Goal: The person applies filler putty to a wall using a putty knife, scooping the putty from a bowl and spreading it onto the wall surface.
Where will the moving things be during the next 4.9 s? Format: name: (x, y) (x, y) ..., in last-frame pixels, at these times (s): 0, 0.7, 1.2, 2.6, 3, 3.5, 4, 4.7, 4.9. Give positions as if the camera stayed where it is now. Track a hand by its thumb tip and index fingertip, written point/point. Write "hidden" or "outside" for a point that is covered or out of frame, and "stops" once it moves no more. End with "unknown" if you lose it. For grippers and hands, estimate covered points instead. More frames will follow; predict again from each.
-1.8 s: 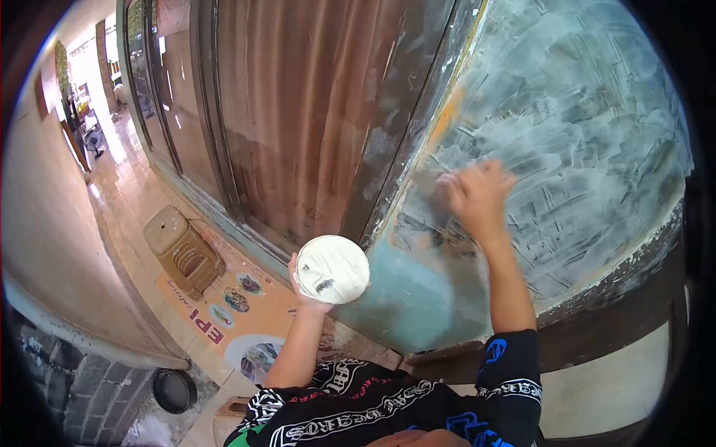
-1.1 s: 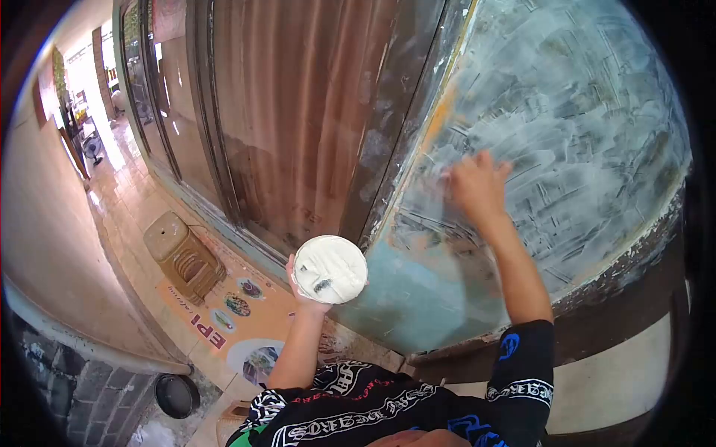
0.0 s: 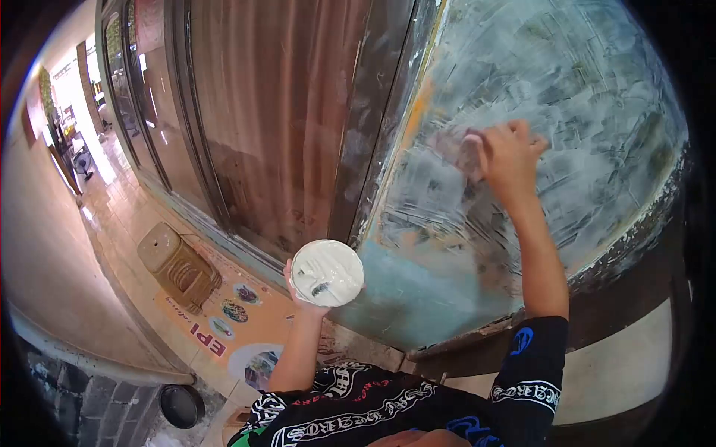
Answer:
putty-smeared red putty knife: (459, 151) (481, 180) (504, 171) (435, 174) (416, 190) (430, 176) (458, 144) (412, 190) (385, 242)
right hand: (474, 142)/(483, 143) (498, 178)/(501, 179) (524, 171)/(526, 172) (447, 164)/(456, 164) (435, 176)/(443, 175) (443, 166)/(449, 164) (478, 134)/(484, 137) (426, 178)/(434, 179) (401, 227)/(399, 231)

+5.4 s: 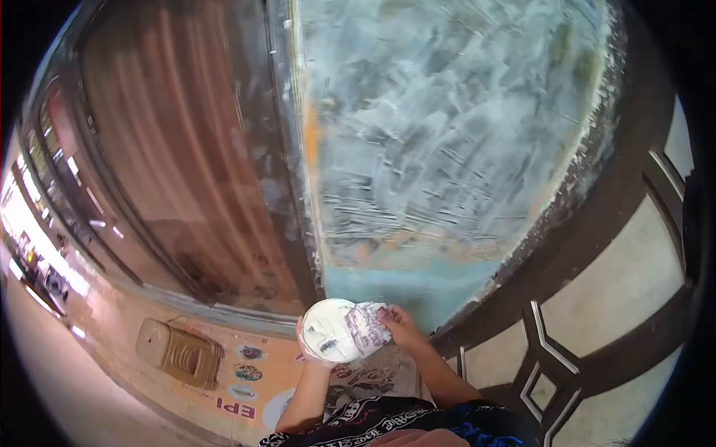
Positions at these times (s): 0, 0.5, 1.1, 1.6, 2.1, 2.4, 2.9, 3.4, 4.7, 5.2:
round bowl of white putty: (333, 330) (392, 329) (432, 329) (446, 318) (466, 300) (471, 298) (470, 297) (468, 295) (476, 293) (501, 267)
putty-smeared red putty knife: (367, 326) (422, 329) (458, 322) (460, 312) (492, 288) (489, 284) (485, 280) (483, 277) (492, 270) (525, 213)
left hand: (298, 318)/(327, 303) (360, 313)/(390, 302) (400, 320)/(426, 303) (413, 309)/(441, 290) (432, 289)/(463, 268) (440, 285)/(470, 266) unknown
right hand: (380, 311)/(376, 316) (440, 318)/(431, 318) (473, 307)/(464, 308) (471, 294)/(464, 295) (506, 264)/(497, 254) (499, 260)/(490, 254) (495, 256)/(487, 250) (494, 254)/(485, 248) (501, 246)/(490, 240) (543, 186)/(536, 192)

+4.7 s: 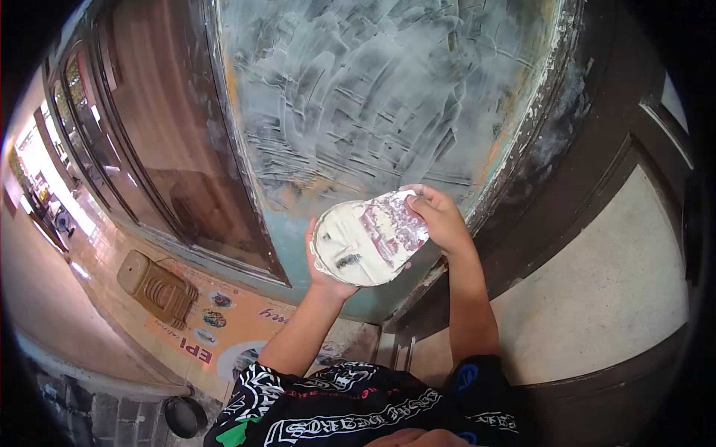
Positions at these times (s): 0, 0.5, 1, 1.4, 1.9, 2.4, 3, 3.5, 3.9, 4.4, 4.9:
round bowl of white putty: (357, 244) (377, 212) (394, 165) (372, 188) (361, 200) (366, 200) (355, 199) (352, 203) stops
putty-smeared red putty knife: (394, 227) (416, 150) outside hidden hidden hidden hidden hidden hidden hidden hidden
left hand: (313, 219)/(359, 201) (325, 183)/(388, 167) (337, 132)/(393, 119) (301, 148)/(370, 129) (292, 164)/(354, 142) (304, 164)/(365, 146) (293, 164)/(355, 149) (291, 165)/(357, 148) (289, 171)/(349, 154) (289, 176)/(346, 160) (289, 179)/(342, 157)
right hand: (406, 200)/(397, 193) (441, 118)/(436, 127) outside unknown

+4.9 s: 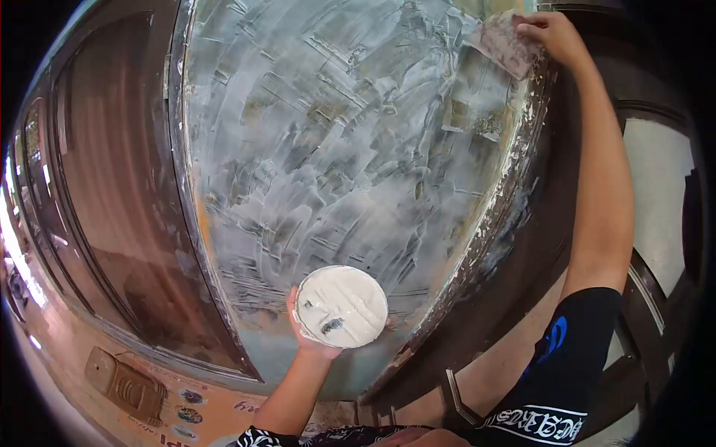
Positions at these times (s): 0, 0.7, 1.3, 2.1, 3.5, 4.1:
round bowl of white putty: (341, 306) (328, 307) (314, 309) (315, 319) (308, 392) (312, 392)
putty-smeared red putty knife: (509, 46) (487, 85) (464, 130) (504, 70) (330, 373) (342, 372)
left hand: (289, 291)/(328, 269) (279, 290)/(321, 271) (263, 294)/(304, 272) (267, 301)/(309, 282) (266, 371)/(309, 356) (266, 372)/(309, 357)
right hand: (521, 27)/(523, 24) (499, 57)/(500, 56) (479, 105)/(480, 99) (517, 66)/(522, 65) (336, 351)/(330, 339) (348, 352)/(343, 339)

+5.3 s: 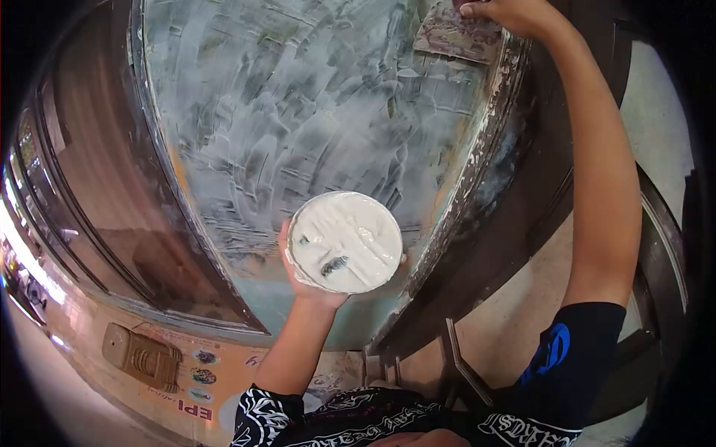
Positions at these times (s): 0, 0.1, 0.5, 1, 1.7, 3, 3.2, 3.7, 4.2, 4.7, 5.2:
round bowl of white putty: (345, 242) (342, 240) (337, 231) (333, 234) (321, 234) (310, 239) (309, 240) (308, 243) (307, 245) (298, 273) (281, 338)
putty-smeared red putty knife: (459, 34) (454, 34) (447, 28) (462, 1) (441, 43) (445, 14) (416, 90) (447, 81) (436, 55) outside (303, 290)
left hand: (283, 226)/(328, 201) (279, 224)/(324, 199) (277, 215)/(322, 188) (275, 217)/(320, 193) (264, 219)/(308, 194) (258, 226)/(298, 201) (257, 227)/(297, 203) (258, 231)/(297, 207) (256, 233)/(298, 205) (246, 260)/(284, 234) (231, 323)/(272, 296)
right hand: (464, 11)/(465, 5) (458, 13)/(458, 5) (451, 5)/outside outside (447, 22)/(444, 11) (461, 3)/outside (428, 73)/(431, 57) (459, 60)/(458, 45) (454, 29)/(453, 14) outside (305, 267)/(298, 271)

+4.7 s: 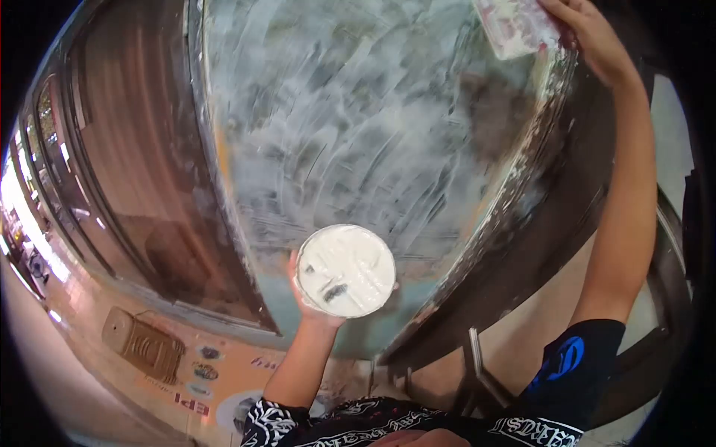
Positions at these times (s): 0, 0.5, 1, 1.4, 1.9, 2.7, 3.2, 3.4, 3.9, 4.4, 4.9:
round bowl of white putty: (346, 272) (322, 339) (317, 368) (313, 354) (316, 359) (319, 356) (315, 355) stops
putty-smeared red putty knife: (515, 25) (346, 290) (356, 275) (341, 336) (351, 330) (350, 333) (339, 338) (340, 338) (338, 336) (329, 342) (338, 338)
left hand: (291, 254)/(334, 230) (268, 320)/(316, 294) (267, 346)/(315, 328) (265, 336)/(306, 317) (269, 342)/(314, 321) (272, 339)/(313, 320) (268, 338)/(309, 319) (271, 338)/(311, 319) (267, 336)/(306, 318) stops
right hand: outside/(539, 11) (352, 267)/(342, 270) (370, 267)/(364, 268) (352, 310)/(342, 300) (361, 305)/(354, 297) (359, 308)/(352, 301) (348, 314)/(340, 306) (351, 310)/(343, 303) (345, 311)/(339, 303) (339, 314)/(332, 305) (348, 311)/(340, 305)

